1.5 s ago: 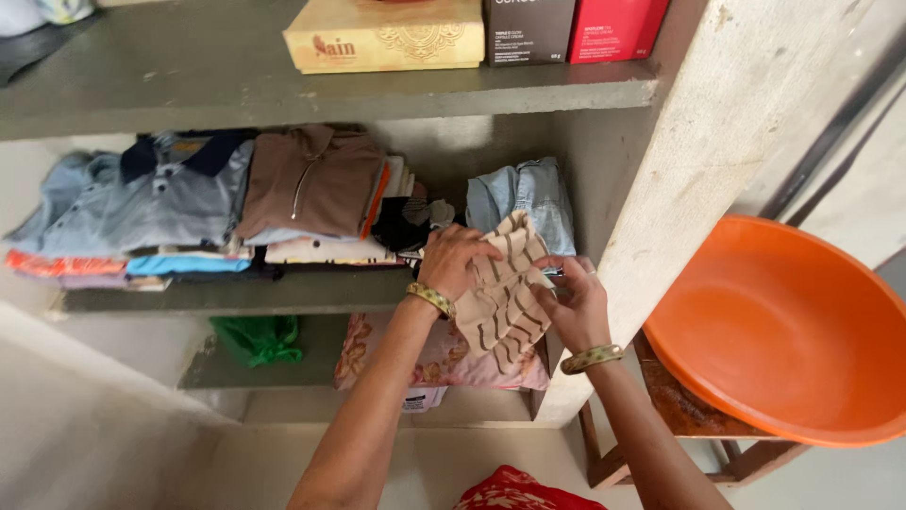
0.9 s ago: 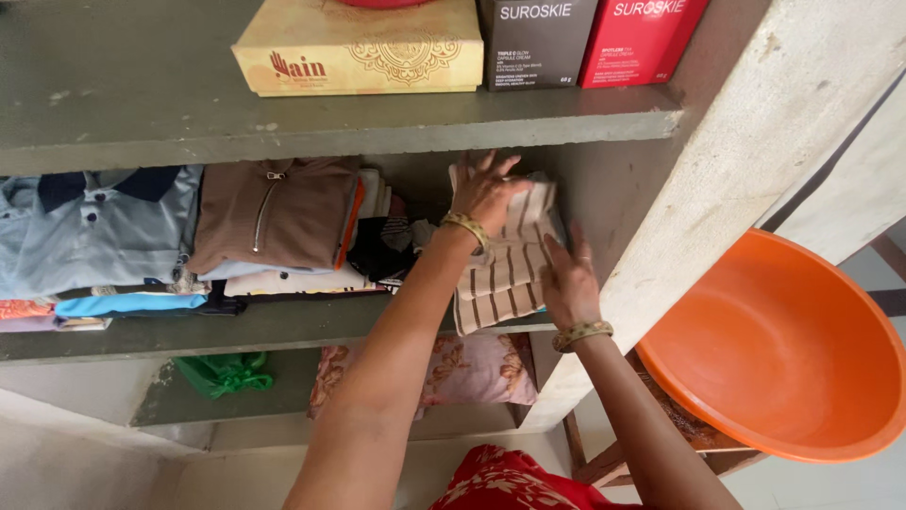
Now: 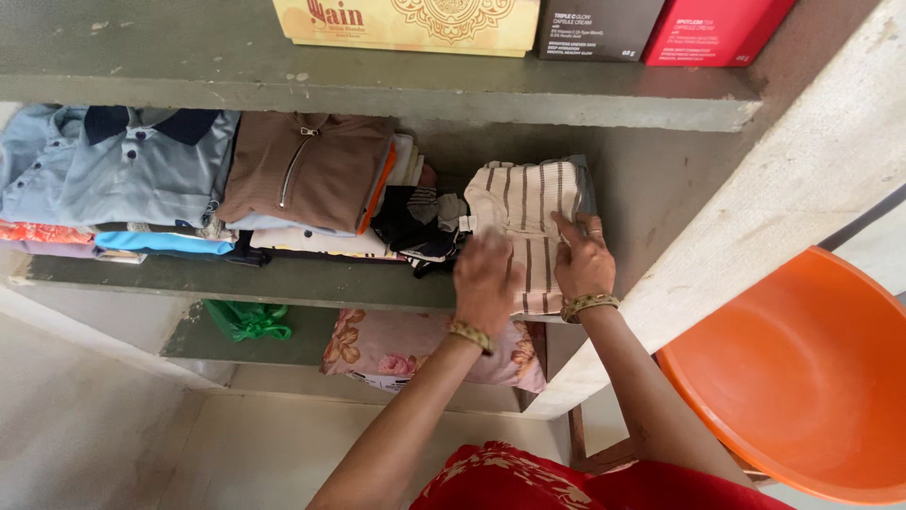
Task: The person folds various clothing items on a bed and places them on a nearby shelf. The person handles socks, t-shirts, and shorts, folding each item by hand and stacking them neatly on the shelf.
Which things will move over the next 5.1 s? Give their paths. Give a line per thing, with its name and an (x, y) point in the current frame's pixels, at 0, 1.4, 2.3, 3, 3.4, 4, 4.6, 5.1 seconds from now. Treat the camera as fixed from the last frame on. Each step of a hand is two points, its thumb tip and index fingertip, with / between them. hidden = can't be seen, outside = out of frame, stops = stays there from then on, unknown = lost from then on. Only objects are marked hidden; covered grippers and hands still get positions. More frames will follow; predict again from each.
beige striped garment: (527, 231) (565, 214) (592, 198) stops
left hand: (523, 269)/(510, 241) (581, 305)/(586, 235) (572, 252)/(568, 221) (534, 279)/(527, 237) (435, 374)/(410, 334) outside unknown
right hand: (564, 246)/(554, 214) (597, 206)/(597, 172) (584, 245)/(587, 215) (542, 276)/(538, 231) (445, 359)/(419, 322) outside unknown

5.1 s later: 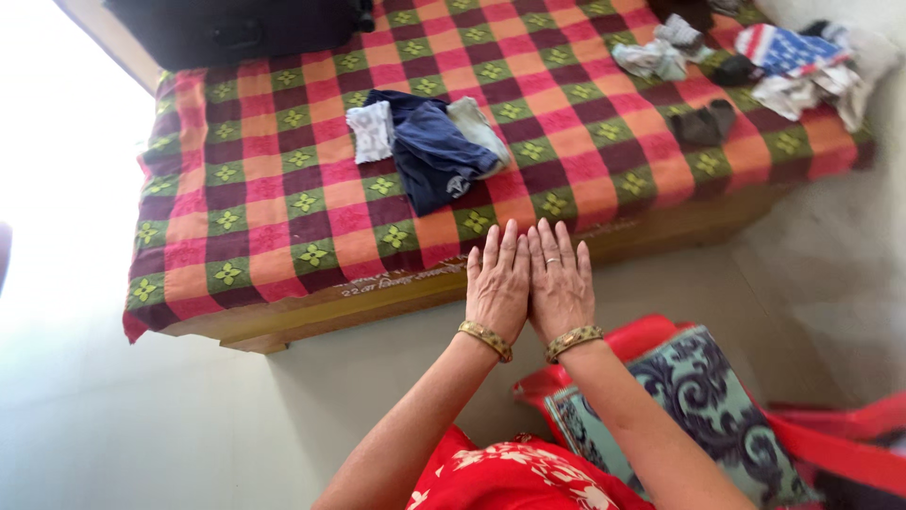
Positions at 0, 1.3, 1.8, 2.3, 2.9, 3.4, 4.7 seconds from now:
slate blue shorts: (439, 142) (427, 131) (473, 100) (500, 156) (604, 344) outside outside
left hand: (520, 274)/(522, 234) (464, 155)/(461, 152) (485, 135)/(479, 130) (508, 150)/(511, 136) (620, 341)/(660, 329) (737, 489)/outside outside
right hand: (534, 272)/(535, 227) (459, 173)/(470, 181) (523, 124)/(507, 129) (537, 164)/(545, 154) (601, 372)/(687, 357) outside outside

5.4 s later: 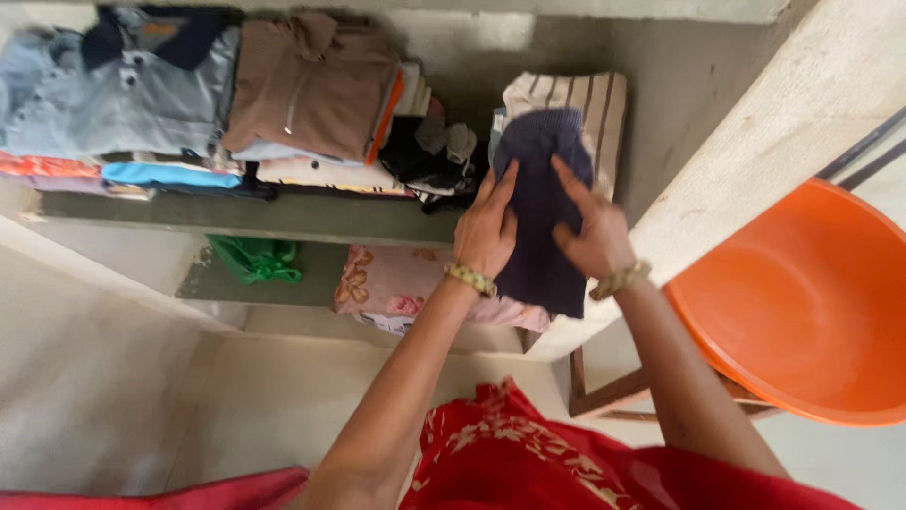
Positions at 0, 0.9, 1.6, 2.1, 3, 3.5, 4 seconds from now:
slate blue shorts: (544, 213) (546, 156) (551, 149) (551, 149) (551, 149) (551, 149) hidden
left hand: (507, 209)/(511, 158) (529, 145)/(527, 120) (540, 191)/(541, 155) (544, 191)/(546, 162) (478, 251)/(467, 215) (394, 389)/(356, 361) outside
right hand: (561, 227)/(557, 156) (557, 190)/(562, 152) (554, 193)/(565, 161) (550, 193)/(557, 164) (493, 248)/(479, 207) (403, 381)/(362, 349) outside

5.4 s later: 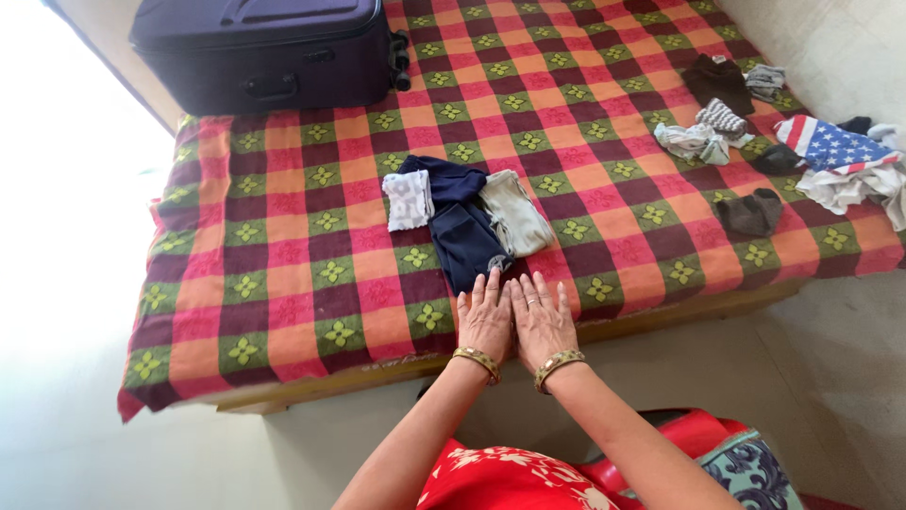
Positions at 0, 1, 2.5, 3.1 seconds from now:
dark navy shorts with white logo: (467, 246) (469, 275) (601, 327) (548, 265)
red-orange patterned garment: hidden hidden (587, 279) (559, 255)
left hand: (502, 312)/(506, 280) (471, 262)/(483, 252) (601, 327)/(586, 290) (540, 245)/(551, 234)
right hand: (524, 326)/(516, 279) (504, 273)/(522, 238) (617, 348)/(648, 359) (589, 256)/(575, 252)

